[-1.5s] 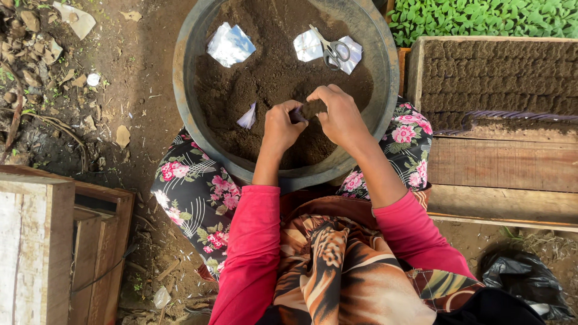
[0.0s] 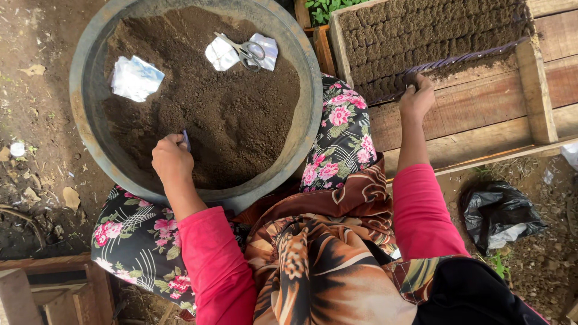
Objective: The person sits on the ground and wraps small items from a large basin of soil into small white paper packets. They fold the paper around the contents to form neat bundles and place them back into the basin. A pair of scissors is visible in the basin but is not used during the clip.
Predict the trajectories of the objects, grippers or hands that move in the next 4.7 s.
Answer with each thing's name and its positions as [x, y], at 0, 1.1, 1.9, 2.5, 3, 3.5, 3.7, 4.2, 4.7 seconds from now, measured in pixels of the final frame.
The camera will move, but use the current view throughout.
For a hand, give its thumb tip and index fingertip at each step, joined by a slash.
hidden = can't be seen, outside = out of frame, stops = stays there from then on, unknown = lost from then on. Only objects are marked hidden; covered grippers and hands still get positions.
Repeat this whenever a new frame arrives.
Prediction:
small plastic seedling bag: [186, 141] [208, 134] [205, 125] [215, 126] [228, 124] [226, 125] [222, 121] [227, 120] [219, 124]
left hand: [180, 144]/[178, 140] [207, 126]/[209, 135] [206, 130]/[195, 126] [218, 130]/[207, 124] [232, 129]/[220, 135] [220, 126]/[214, 116] [213, 128]/[205, 110] [235, 134]/[233, 120] [232, 130]/[227, 119]
right hand: [413, 85]/[417, 75] [217, 136]/[216, 132] [217, 92]/[217, 85] [234, 84]/[228, 93] [227, 66]/[224, 60] [235, 129]/[227, 124] [234, 121]/[227, 116] [243, 109]/[234, 113] [252, 153]/[243, 141]

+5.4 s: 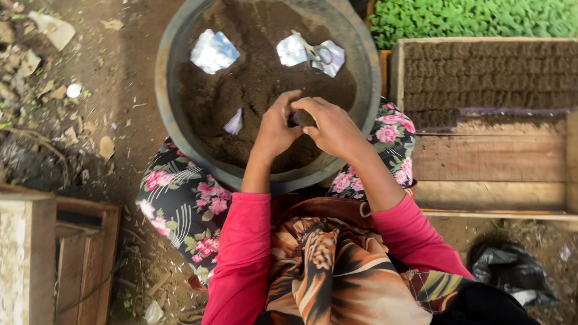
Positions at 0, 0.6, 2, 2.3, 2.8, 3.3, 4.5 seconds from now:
small plastic seedling bag: [299, 118] [473, 117] hidden hidden hidden hidden hidden
small plastic seedling bag: hidden [231, 119] [277, 109] [274, 114] [281, 112] [279, 114] [366, 100]
left hand: [301, 125]/[297, 89] [228, 118]/[224, 111] [271, 109]/[268, 105] [270, 112]/[271, 102] [280, 121]/[276, 108] [282, 119]/[277, 108] [278, 107]/[273, 86]
right hand: [303, 126]/[294, 101] [469, 120]/[482, 113] [309, 99]/[321, 98] [293, 96]/[302, 103] [304, 68]/[290, 67] [293, 80]/[282, 85] [367, 106]/[373, 91]

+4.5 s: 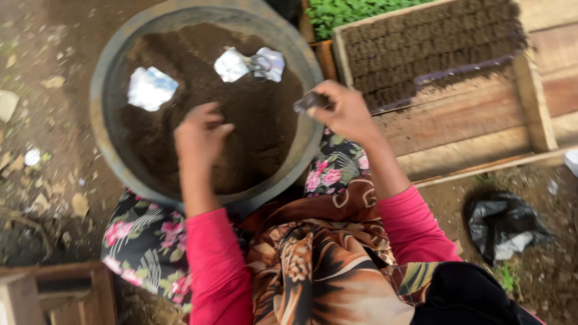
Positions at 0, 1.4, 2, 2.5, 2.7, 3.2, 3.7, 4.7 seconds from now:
small plastic seedling bag: hidden [213, 124] [218, 135] [215, 134] [223, 135] [226, 134] [227, 133] [236, 120]
left hand: [229, 128]/[219, 110] [217, 124]/[216, 129] [218, 134]/[216, 130] [216, 137]/[208, 130] [226, 138]/[216, 131] [232, 142]/[222, 133] [225, 138]/[220, 122] [231, 137]/[217, 120]
right hand: [312, 109]/[313, 92] [218, 139]/[217, 126] [245, 131]/[262, 128] [245, 103]/[239, 107] [239, 83]/[229, 86] [227, 83]/[213, 89] [239, 139]/[232, 134] [255, 110]/[244, 112]

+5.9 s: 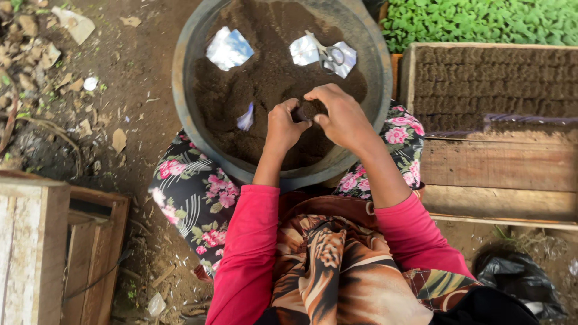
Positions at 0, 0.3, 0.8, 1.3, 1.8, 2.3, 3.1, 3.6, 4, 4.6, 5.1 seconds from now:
small plastic seedling bag: [299, 114] [351, 104] [491, 122] hidden hidden hidden hidden hidden hidden hidden hidden
small plastic seedling bag: hidden hidden [241, 115] [248, 114] [286, 101] [285, 107] [290, 108] [290, 107] [296, 110] [374, 107] [497, 123]
left hand: [306, 123]/[302, 111] [329, 119]/[328, 91] [235, 112]/[237, 110] [241, 113]/[246, 110] [285, 93]/[288, 99] [281, 107]/[281, 102] [290, 116]/[286, 108] [288, 114]/[284, 104] [289, 122]/[288, 100] [332, 117]/[333, 87] [239, 119]/[241, 112]
right hand: [315, 113]/[310, 93] [349, 109]/[350, 93] [487, 125]/[495, 123] [465, 95]/[492, 85] [290, 99]/[290, 94] [307, 86]/[314, 92] [317, 63]/[306, 65] [301, 107]/[296, 108] [312, 110]/[306, 111] [372, 112]/[377, 96] [493, 127]/[502, 124]

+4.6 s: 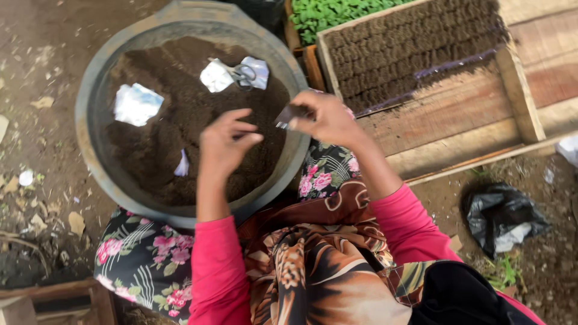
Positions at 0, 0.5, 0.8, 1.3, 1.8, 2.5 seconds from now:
small plastic seedling bag: [291, 116] [426, 78] [427, 81] hidden hidden hidden
small plastic seedling bag: hidden [184, 157] [184, 157] [181, 156] [211, 139] [215, 143]
left hand: [258, 137]/[248, 110] [183, 163]/[183, 156] [183, 163]/[181, 159] [174, 158]/[179, 153] [204, 135]/[210, 140] [212, 146]/[210, 137]
right hand: [290, 122]/[290, 105] [424, 83]/[431, 78] [421, 92]/[417, 83] [308, 71]/[310, 57] [218, 135]/[219, 133] [224, 120]/[246, 120]

